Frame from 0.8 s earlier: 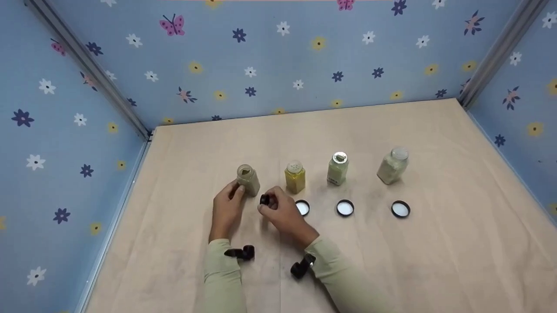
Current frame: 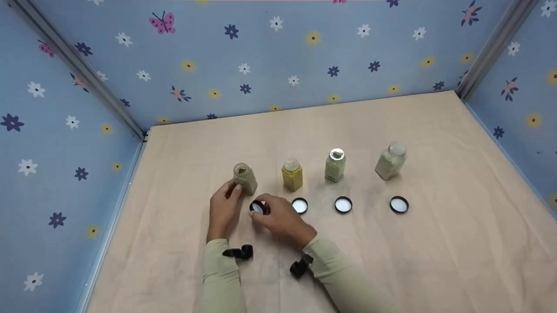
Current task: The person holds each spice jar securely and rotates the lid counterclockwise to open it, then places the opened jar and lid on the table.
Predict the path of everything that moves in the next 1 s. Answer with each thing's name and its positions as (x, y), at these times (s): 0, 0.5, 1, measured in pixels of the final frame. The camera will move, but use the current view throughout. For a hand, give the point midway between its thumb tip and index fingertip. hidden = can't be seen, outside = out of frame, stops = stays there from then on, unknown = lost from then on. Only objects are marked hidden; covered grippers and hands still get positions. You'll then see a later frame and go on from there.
right hand: (246, 204) (244, 212) (245, 216)

